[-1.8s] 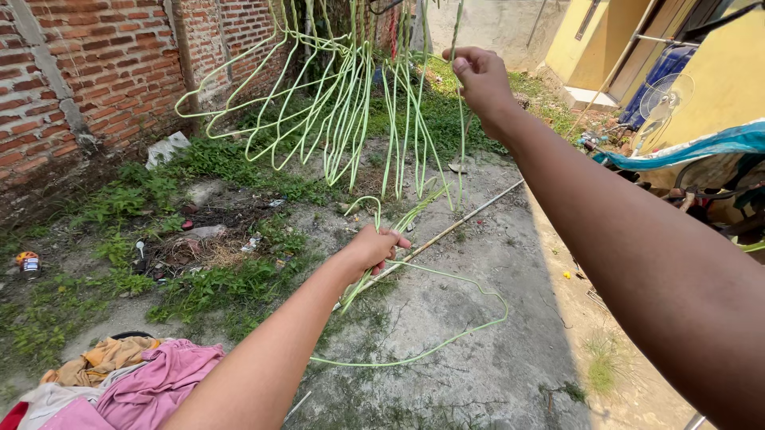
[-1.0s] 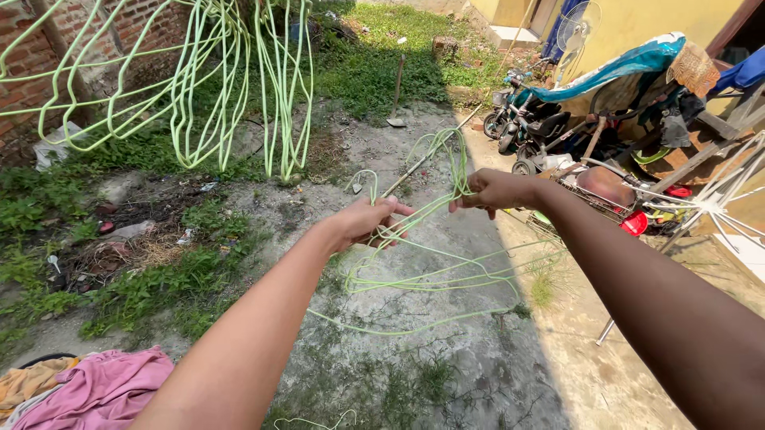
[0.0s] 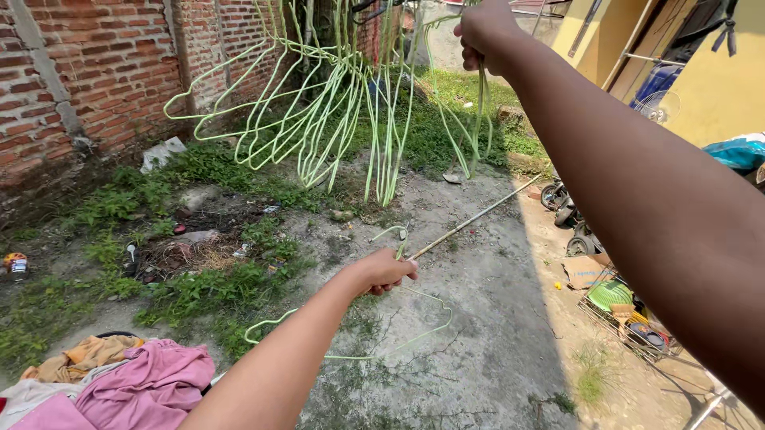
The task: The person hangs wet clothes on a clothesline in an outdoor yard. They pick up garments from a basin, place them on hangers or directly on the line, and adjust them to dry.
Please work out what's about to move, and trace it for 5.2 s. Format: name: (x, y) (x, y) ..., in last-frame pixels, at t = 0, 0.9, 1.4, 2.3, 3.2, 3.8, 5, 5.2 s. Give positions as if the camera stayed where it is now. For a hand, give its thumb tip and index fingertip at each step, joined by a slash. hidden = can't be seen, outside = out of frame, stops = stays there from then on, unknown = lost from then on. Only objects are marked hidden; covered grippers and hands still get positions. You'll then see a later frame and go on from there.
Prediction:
small bunch of green wire hangers: (469, 102) (402, 139) hidden hidden hidden hidden hidden hidden
light green wire hanger: (365, 320) (460, 320) (519, 247) (387, 124) (427, 178) hidden hidden hidden
left hand: (416, 266)/(412, 280) (495, 265)/(506, 259) (514, 205)/(493, 200) (409, 121)/(399, 120) (417, 218)/(408, 207) (386, 367)/(387, 367) (357, 407)/(357, 404) (358, 427)/(358, 422)
right hand: (468, 18)/(461, 31) (535, 208)/(523, 203) (603, 236)/(591, 241) (420, 85)/(418, 81) (480, 188)/(479, 180) (486, 349)/(493, 342) (401, 393)/(404, 384) (391, 416)/(395, 408)

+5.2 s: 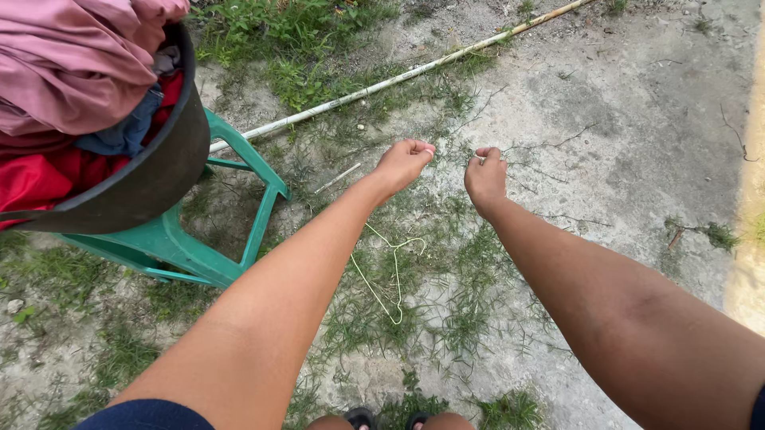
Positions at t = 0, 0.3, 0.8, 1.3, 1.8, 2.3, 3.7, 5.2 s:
pale green wire hanger: (378, 266) (378, 266) (378, 266) (385, 280) (382, 275) (403, 285) hidden hidden
left hand: (431, 151)/(432, 149) (417, 189)/(418, 188) (395, 225)/(395, 219) (390, 225)/(389, 221) (385, 226)/(384, 220) (397, 234)/(391, 220) unknown
right hand: (477, 158)/(484, 152) (453, 193)/(459, 188) (420, 232)/(427, 221) (421, 245)/(436, 233) (419, 228)/(417, 231) (408, 192)/(406, 207) unknown

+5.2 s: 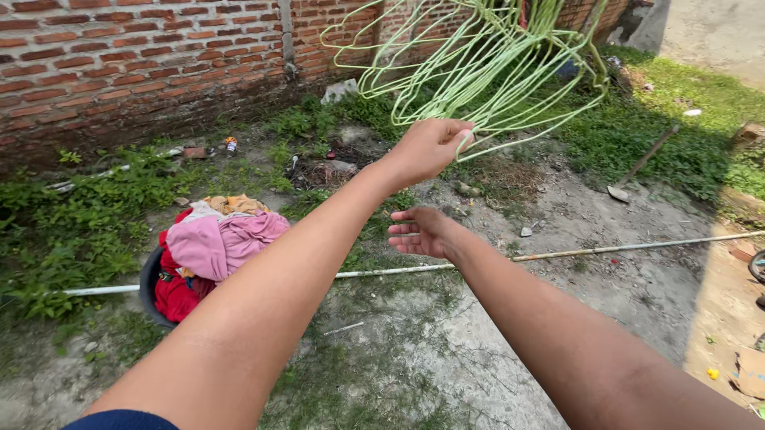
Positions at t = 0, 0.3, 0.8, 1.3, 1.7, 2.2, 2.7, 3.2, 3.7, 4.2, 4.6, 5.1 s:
pink pants: (225, 241) (225, 241) (225, 241) (249, 256) (267, 243) (260, 224) (277, 208) (325, 192) (324, 199) (285, 230) (253, 249) (46, 350)
beige garment: (203, 211) (203, 211) (203, 211) (203, 211) (203, 211) (203, 211) (259, 227) (233, 219) (209, 224) stops
left hand: (471, 138)/(471, 130) (318, 163)/(325, 164) (218, 250)/(176, 235) (229, 247)/(221, 237) (245, 226)/(243, 231) (256, 196)/(269, 191) (245, 212)/(254, 221) (210, 215)/(160, 210) (327, 195)/(335, 189) (302, 173)/(323, 183) (249, 234)/(256, 213) (20, 290)/(0, 289)
right hand: (405, 213)/(395, 219) (333, 216)/(325, 221) (271, 232)/(270, 230) (289, 261)/(291, 232) (319, 208)/(319, 208) (273, 201)/(274, 205) (315, 181)/(305, 182) (368, 143)/(358, 146) (371, 131)/(362, 134) (320, 214)/(317, 182) (307, 167)/(299, 160) (57, 221)/(54, 197)

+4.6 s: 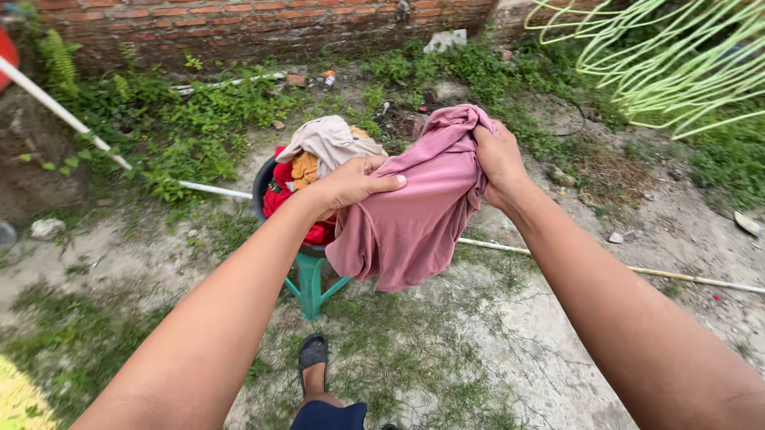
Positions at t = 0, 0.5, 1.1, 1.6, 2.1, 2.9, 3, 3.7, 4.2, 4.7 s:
pink pants: (412, 203) (256, 245) (109, 197) (90, 143) (73, 108) outside outside outside outside outside
left hand: (398, 184)/(401, 162) (202, 187)/(180, 179) (15, 109)/(47, 114) (29, 40)/(36, 42) (9, 24)/(16, 44) outside outside outside outside outside
right hand: (469, 127)/(460, 117) (253, 131)/(242, 105) (170, 127)/(169, 58) (83, 37)/(78, 27) (33, 52)/(22, 11) outside outside outside outside outside

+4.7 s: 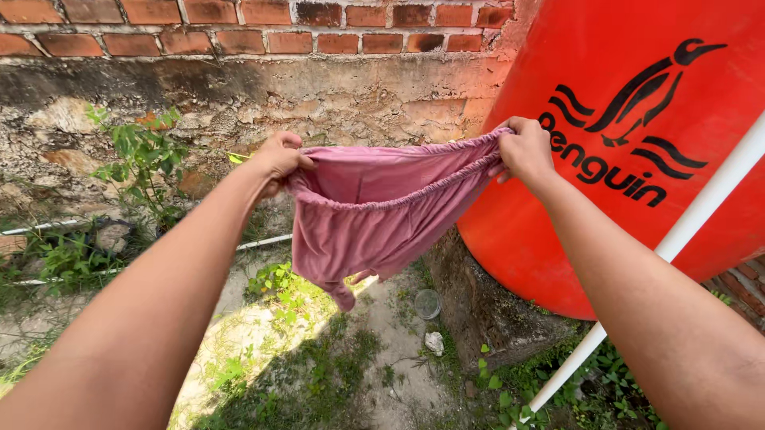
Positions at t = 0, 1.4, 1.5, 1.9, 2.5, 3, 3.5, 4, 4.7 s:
pink pants: (377, 209) (356, 161) (356, 159) (414, 32) outside (342, 6) outside outside outside
left hand: (308, 163)/(300, 145) (234, 62)/(240, 38) (230, 51)/(234, 36) outside outside outside outside outside outside
right hand: (510, 139)/(494, 138) (493, 56)/(488, 58) (495, 44)/(488, 49) outside outside outside outside outside outside

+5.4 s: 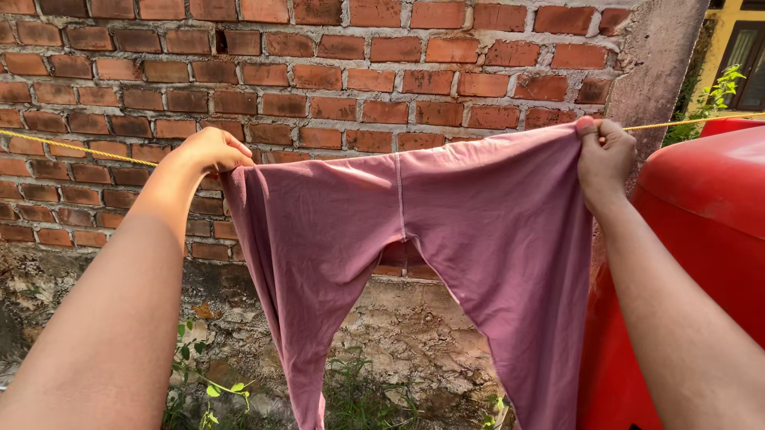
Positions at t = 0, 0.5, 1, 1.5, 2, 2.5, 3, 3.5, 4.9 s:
pink pants: (406, 227) (400, 222) (404, 227) (394, 217) (416, 220) (405, 220) (481, 224) (475, 233) (290, 407)
left hand: (250, 165)/(248, 157) (207, 142)/(190, 132) (259, 138)/(251, 154) (258, 135)/(249, 137) (263, 137)/(251, 142) (346, 144)/(340, 133) (397, 164)/(395, 158) (385, 202)/(393, 153) outside
right hand: (577, 121)/(576, 135) (577, 122)/(589, 130) (572, 138)/(584, 151) (577, 149)/(578, 155) (630, 139)/(614, 145) (637, 158)/(618, 169) (672, 144)/(685, 160) (610, 199)/(636, 201) outside

